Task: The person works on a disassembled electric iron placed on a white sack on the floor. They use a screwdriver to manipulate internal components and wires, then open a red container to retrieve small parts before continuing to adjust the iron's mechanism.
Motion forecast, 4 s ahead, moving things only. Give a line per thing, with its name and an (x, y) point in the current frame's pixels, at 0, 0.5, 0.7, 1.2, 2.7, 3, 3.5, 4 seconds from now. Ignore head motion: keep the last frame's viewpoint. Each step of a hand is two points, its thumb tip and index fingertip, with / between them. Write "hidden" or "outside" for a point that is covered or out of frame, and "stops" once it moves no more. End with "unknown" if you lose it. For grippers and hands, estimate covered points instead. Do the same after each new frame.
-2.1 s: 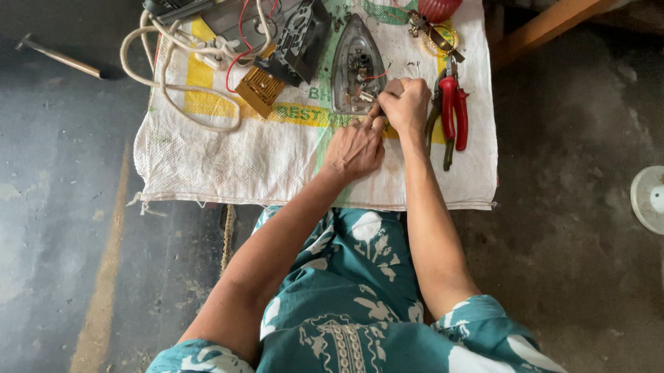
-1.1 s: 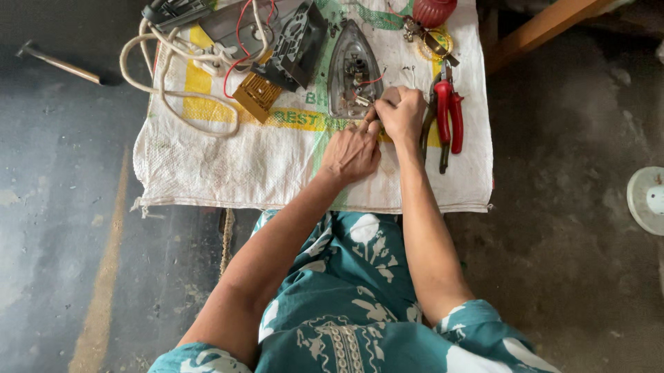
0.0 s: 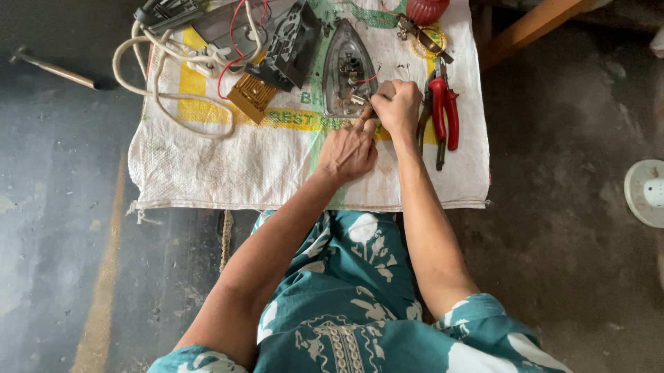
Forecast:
brown sandpaper piece: (386, 90) (386, 92) (386, 96) (385, 92) (382, 104) stops

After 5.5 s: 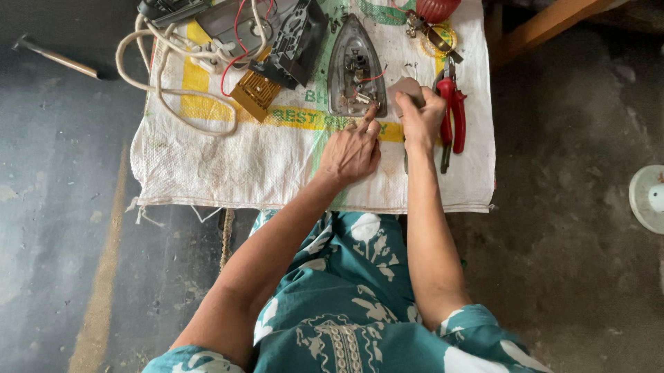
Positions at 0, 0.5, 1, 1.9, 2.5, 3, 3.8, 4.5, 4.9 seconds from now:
brown sandpaper piece: (406, 92) (391, 100) (390, 91) (386, 89) (407, 90) (399, 112) (393, 100) (393, 93) (390, 92)
right hand: (399, 91)/(405, 98) (382, 98)/(398, 107) (383, 99)/(403, 105) (381, 96)/(393, 95) (398, 97)/(409, 100) (411, 120)/(393, 113) (390, 102)/(400, 73) (382, 97)/(391, 95) (380, 97)/(394, 95)

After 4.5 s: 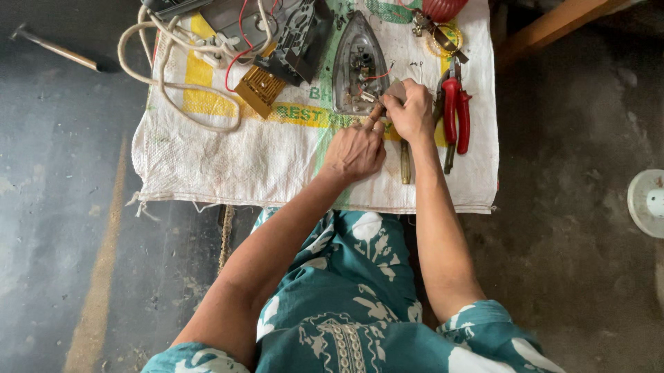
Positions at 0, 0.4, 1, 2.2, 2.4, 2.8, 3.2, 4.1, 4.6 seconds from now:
brown sandpaper piece: (395, 92) (392, 91) (390, 90) (386, 104) (385, 108) (406, 105) (395, 100) (387, 102) (394, 106)
right hand: (384, 96)/(394, 94) (383, 96)/(396, 94) (381, 96)/(395, 94) (375, 103)/(389, 108) (375, 106)/(389, 112) (397, 102)/(396, 105) (385, 99)/(400, 88) (373, 102)/(378, 98) (380, 104)/(383, 101)

